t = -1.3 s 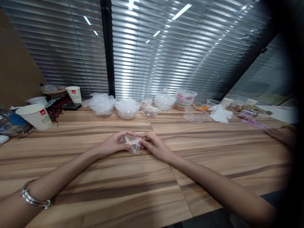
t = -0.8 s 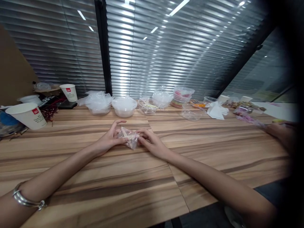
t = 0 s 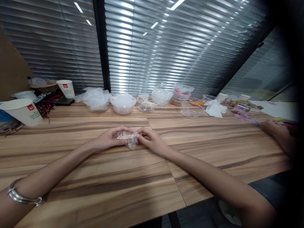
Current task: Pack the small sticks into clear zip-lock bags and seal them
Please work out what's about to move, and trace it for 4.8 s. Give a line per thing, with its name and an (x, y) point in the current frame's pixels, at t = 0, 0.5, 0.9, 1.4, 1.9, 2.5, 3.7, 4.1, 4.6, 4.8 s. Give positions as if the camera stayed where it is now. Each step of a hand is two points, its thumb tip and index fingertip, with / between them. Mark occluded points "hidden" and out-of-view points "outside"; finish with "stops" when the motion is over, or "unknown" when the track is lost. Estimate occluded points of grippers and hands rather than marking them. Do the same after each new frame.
clear zip-lock bag with beige sticks: (130, 139) (129, 137) (129, 136) (130, 134) (132, 135) (132, 140) (129, 144) (130, 147) (134, 147) (135, 148)
left hand: (129, 141)/(135, 132) (129, 141)/(133, 123) (128, 139)/(130, 121) (128, 136)/(129, 121) (127, 137)/(130, 122) (128, 140)/(127, 135) (130, 142)/(132, 135) (130, 145)/(137, 138) (131, 139)/(132, 142) (130, 138)/(132, 135)
right hand: (139, 136)/(135, 137) (139, 135)/(137, 137) (140, 134)/(135, 135) (139, 135)/(135, 134) (142, 133)/(141, 136) (139, 135)/(141, 139) (136, 141)/(133, 130) (136, 143)/(130, 134) (134, 144)/(132, 133) (136, 144)/(134, 134)

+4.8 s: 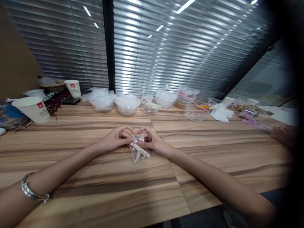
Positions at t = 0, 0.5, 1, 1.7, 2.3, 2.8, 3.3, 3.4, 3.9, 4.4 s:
clear zip-lock bag with beige sticks: (139, 149) (136, 148) (136, 149) (133, 159) (136, 160) (130, 154) (129, 150) (132, 142) (162, 95) hidden
left hand: (135, 139)/(136, 136) (134, 138)/(134, 131) (133, 139)/(133, 133) (135, 146)/(133, 149) (134, 146)/(128, 152) (133, 143)/(130, 146) (134, 136)/(130, 144) (127, 126)/(126, 132) (112, 114)/(111, 120) (114, 116)/(113, 121)
right hand: (140, 144)/(139, 134) (140, 139)/(140, 136) (140, 140)/(139, 135) (137, 147)/(134, 141) (138, 147)/(138, 150) (138, 147)/(144, 152) (138, 139)/(143, 145) (143, 132)/(147, 138) (167, 97)/(165, 99) (153, 98)/(154, 98)

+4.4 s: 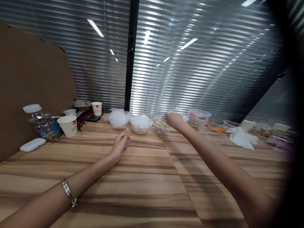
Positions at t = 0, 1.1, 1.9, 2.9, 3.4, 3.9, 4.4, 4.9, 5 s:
left hand: (130, 134)/(129, 139) (149, 158)/(153, 147) (149, 159)/(150, 144) (149, 163)/(151, 148) (148, 160)/(150, 151) stops
right hand: (165, 119)/(166, 119) (156, 152)/(156, 159) (161, 150)/(158, 147) (162, 149)/(159, 145) (163, 147)/(158, 145) (159, 155)/(159, 138) (160, 153)/(159, 144) (163, 149)/(162, 143) (163, 149)/(162, 142)

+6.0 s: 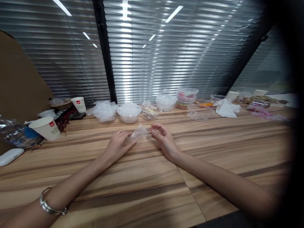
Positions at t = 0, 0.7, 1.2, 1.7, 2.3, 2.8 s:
small clear zip-lock bag: (140, 133) (138, 140) (143, 137) (144, 145) (138, 143) (143, 145)
left hand: (136, 141)/(134, 135) (142, 148)/(146, 140) (141, 147)/(140, 129) (144, 152)/(147, 138) (136, 145)/(140, 135) (138, 147)/(145, 142)
right hand: (153, 132)/(153, 126) (142, 153)/(136, 136) (153, 135)/(138, 140) (146, 150)/(132, 145) (146, 144)/(139, 140) (142, 162)/(133, 148)

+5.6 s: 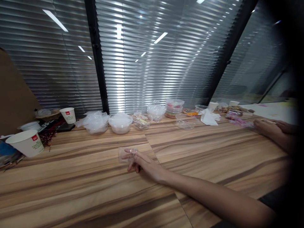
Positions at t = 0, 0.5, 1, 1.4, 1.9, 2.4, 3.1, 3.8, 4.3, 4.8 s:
small clear zip-lock bag: (127, 155) (128, 152) (129, 150) (133, 153) (126, 152) (125, 153) (128, 154) (127, 156) (124, 155) (124, 150)
small yellow stick: hidden hidden (200, 147) (200, 147) (200, 147) (168, 149) (136, 152) (130, 158) (124, 158) (128, 147)
right hand: (134, 154)/(124, 151) (132, 158)/(124, 153) (135, 156)/(126, 153) (135, 160)/(125, 147) (175, 139)/(171, 139) (162, 146)/(160, 145) (140, 148)/(139, 147) (135, 157)/(137, 158) (134, 163)/(132, 163) (138, 151)/(138, 153)

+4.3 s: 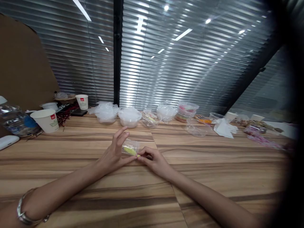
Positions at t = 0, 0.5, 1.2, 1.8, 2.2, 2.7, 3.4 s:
small clear zip-lock bag: (130, 148) (131, 143) (136, 144) (134, 145) (139, 150) (136, 163) (134, 161)
small yellow stick: (130, 151) (135, 141) (136, 141) (133, 143) (138, 151) (136, 164) (134, 163)
left hand: (135, 154)/(131, 133) (130, 153)/(128, 139) (128, 145)/(130, 133) (130, 144)/(124, 142) (134, 155)/(137, 143) (135, 160)/(136, 153) (135, 159)/(140, 152)
right hand: (139, 157)/(137, 157) (144, 147)/(144, 148) (145, 148)/(146, 149) (143, 151)/(142, 143) (148, 144)/(145, 147) (143, 151)/(141, 148) (143, 150)/(140, 150)

